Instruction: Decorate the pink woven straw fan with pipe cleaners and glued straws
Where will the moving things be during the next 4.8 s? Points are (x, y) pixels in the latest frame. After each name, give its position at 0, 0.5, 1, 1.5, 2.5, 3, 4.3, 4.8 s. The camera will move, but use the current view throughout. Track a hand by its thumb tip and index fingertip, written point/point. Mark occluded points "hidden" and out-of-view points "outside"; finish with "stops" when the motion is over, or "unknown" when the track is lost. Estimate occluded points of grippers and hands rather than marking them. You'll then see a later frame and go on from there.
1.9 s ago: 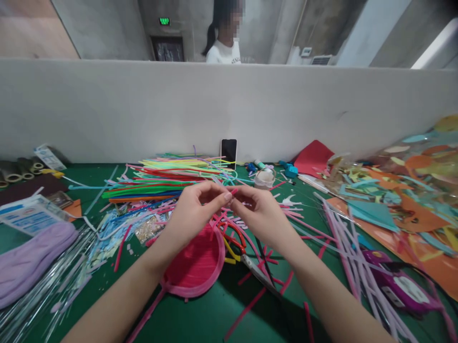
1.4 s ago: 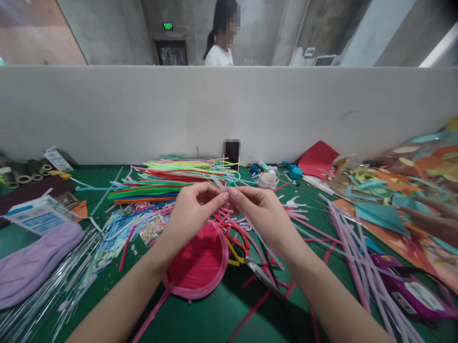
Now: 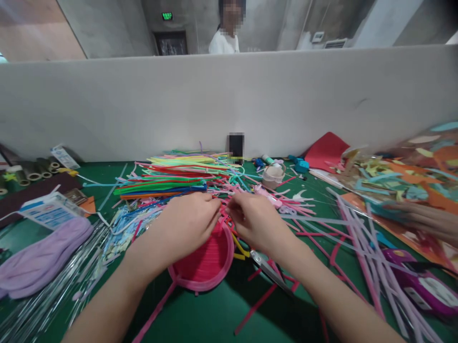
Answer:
translucent glue stick: (276, 221) (266, 201) (291, 210) (271, 207) (268, 212) (273, 221) (258, 208) (251, 248)
coiled hot pink pipe cleaner: (225, 203) (236, 191) (235, 200) (242, 199) (241, 184) (236, 216) (238, 187) (229, 232)
left hand: (218, 212)/(215, 221) (227, 197)/(231, 199) (230, 202)/(227, 206) (233, 197)/(232, 199) (231, 187)/(230, 191) (227, 208)/(224, 211) (233, 189)/(231, 191) (225, 226)/(230, 226)
right hand: (233, 212)/(229, 217) (236, 191)/(240, 198) (244, 202)/(243, 207) (242, 199)/(246, 204) (245, 181)/(246, 188) (236, 222)/(241, 222) (243, 188)/(245, 195) (234, 230)/(236, 233)

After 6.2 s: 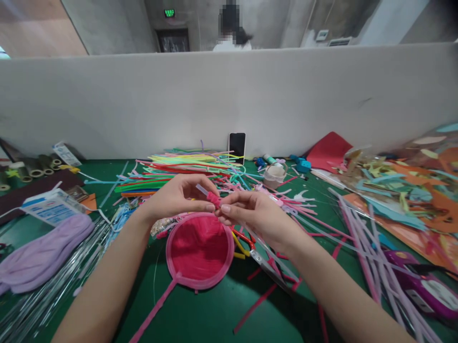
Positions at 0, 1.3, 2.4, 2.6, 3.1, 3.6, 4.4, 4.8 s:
translucent glue stick: (247, 229) (303, 269) stops
coiled hot pink pipe cleaner: (215, 200) (220, 231) (223, 228) (222, 228) (222, 234) (223, 231) stops
left hand: (218, 209)/(219, 198) (224, 236)/(225, 236) (226, 233)/(224, 227) (225, 232)/(223, 228) (221, 235)/(223, 235) (223, 232)/(225, 235) (222, 233)/(223, 231) (220, 233)/(221, 231)
right hand: (219, 208)/(221, 206) (224, 233)/(219, 228) (230, 235)/(223, 228) (230, 235)/(222, 228) (226, 238)/(225, 233) (228, 235)/(227, 234) (231, 232)/(226, 231) (223, 231)/(223, 233)

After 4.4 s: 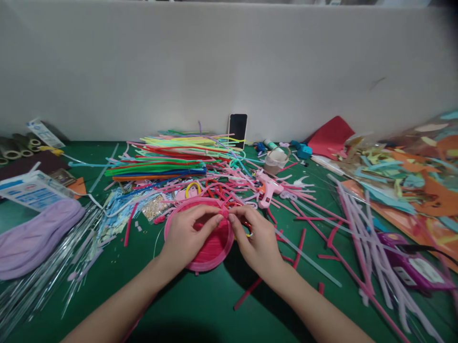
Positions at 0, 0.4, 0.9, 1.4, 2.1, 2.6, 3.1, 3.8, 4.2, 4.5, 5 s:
long hot pink pipe cleaner piece: (249, 292) (249, 292) (249, 292) (249, 292) (242, 227) (242, 219) (240, 226) (253, 279) stops
short hot pink pipe cleaner piece: hidden hidden hidden hidden (265, 245) (248, 221) (236, 238) (234, 242) (222, 247) (215, 259) (214, 262)
left hand: (222, 217)/(223, 215) (220, 217)/(220, 216) (207, 200)/(202, 200) (241, 261)/(237, 253) (249, 234)/(241, 230) (250, 224)/(237, 220) (241, 215)/(238, 215) (250, 228)/(248, 235) (242, 219)/(238, 229) (237, 219)/(237, 218) (237, 217)/(236, 230)
right hand: (231, 217)/(226, 216) (223, 215)/(222, 218) (297, 219)/(286, 217) (320, 244)/(314, 248) (262, 244)/(261, 245) (240, 221)/(239, 227) (232, 233)/(235, 236) (247, 226)/(239, 218) (265, 217)/(272, 228) (295, 173)/(296, 166) (286, 173)/(287, 165)

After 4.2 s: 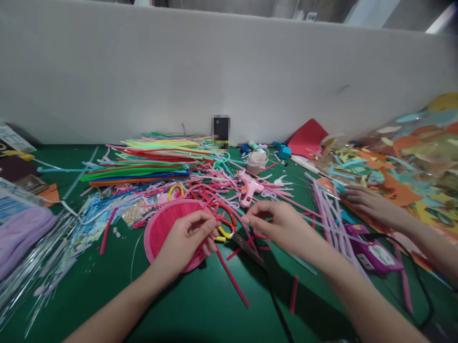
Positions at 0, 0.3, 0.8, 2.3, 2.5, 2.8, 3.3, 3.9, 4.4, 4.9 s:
short hot pink pipe cleaner piece: (200, 248) (194, 260) (192, 264) (194, 252) (194, 245) (199, 248) (203, 238) (201, 237) (202, 241) (197, 236)
short hot pink pipe cleaner piece: hidden hidden (270, 174) (246, 191) (250, 242) (217, 230) (207, 243) (205, 239) (207, 242) (200, 240)
left hand: (220, 220)/(217, 229) (216, 220)/(217, 219) (216, 218)/(215, 231) (218, 223)/(215, 241) (211, 212)/(210, 221) (208, 211)/(204, 211) (197, 204)/(196, 205) (202, 205)/(200, 200) (206, 209)/(208, 205) (197, 204)/(199, 201)
right hand: (242, 217)/(251, 227) (276, 173)/(277, 166) (269, 174)/(269, 166) (238, 208)/(236, 214) (230, 221)/(232, 230) (208, 226)/(215, 222) (194, 228)/(205, 232) (195, 222)/(196, 230) (195, 229)/(198, 232) (216, 179)/(214, 182)

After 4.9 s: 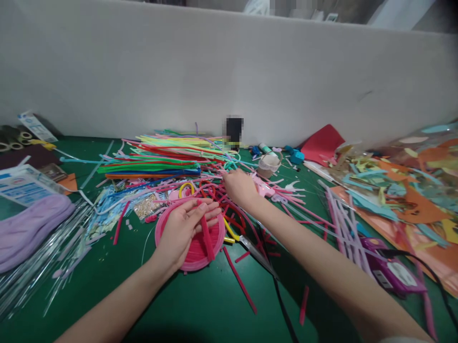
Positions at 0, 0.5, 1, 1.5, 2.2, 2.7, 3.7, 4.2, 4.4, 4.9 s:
translucent glue stick: (290, 250) (290, 250) (290, 250) (290, 250) (290, 250) hidden hidden (252, 244) (256, 238) (282, 249)
short hot pink pipe cleaner piece: (207, 234) (203, 226) (205, 231) (202, 239) (209, 215) hidden hidden hidden hidden hidden
short hot pink pipe cleaner piece: (210, 238) (205, 229) (207, 233) (204, 241) hidden hidden hidden hidden hidden hidden
hot pink pipe cleaner piece: (223, 181) (218, 214) (208, 222) (224, 197) (230, 205) (227, 205) (218, 206) (221, 217) (219, 242) (216, 216)
left hand: (209, 203)/(211, 200) (202, 196)/(206, 193) (213, 206)/(217, 199) (227, 215)/(222, 227) (225, 220)/(217, 234) (224, 209)/(224, 208) (220, 209)/(214, 215) (218, 218)/(219, 223) (216, 236)/(212, 242) (213, 221)/(216, 224)
right hand: (227, 178)/(225, 181) (207, 188)/(217, 192) (203, 200)/(207, 201) (220, 204)/(220, 203) (236, 193)/(246, 200) (230, 190)/(231, 199) (223, 209)/(218, 203) (222, 216)/(223, 220) (216, 244)/(220, 247) (225, 216)/(221, 219)

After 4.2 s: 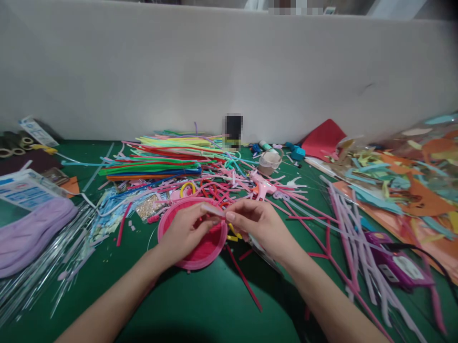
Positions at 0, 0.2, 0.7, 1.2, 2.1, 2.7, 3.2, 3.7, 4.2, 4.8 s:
translucent glue stick: (254, 242) (258, 236) (285, 246) (263, 221) (274, 237) (278, 237) (284, 234) (305, 242) (285, 238) (290, 236)
hot pink pipe cleaner piece: (223, 215) (222, 241) (218, 215) (225, 223) (228, 244) (227, 205) (236, 250) (228, 222) (225, 211) (224, 220)
left hand: (219, 217)/(221, 222) (219, 235)/(214, 241) (215, 221)/(218, 223) (218, 222)/(220, 228) (217, 232)/(219, 237) (221, 215)/(221, 219) (223, 236)/(227, 237) (222, 224)/(220, 227) (215, 224)/(221, 217) (217, 222)/(223, 217)
right hand: (223, 215)/(224, 219) (219, 243)/(223, 246) (227, 215)/(222, 218) (227, 221)/(225, 228) (233, 240)/(231, 247) (234, 207)/(231, 210) (241, 245)/(241, 253) (240, 222)/(235, 226) (235, 211)/(231, 214) (234, 220)/(228, 223)

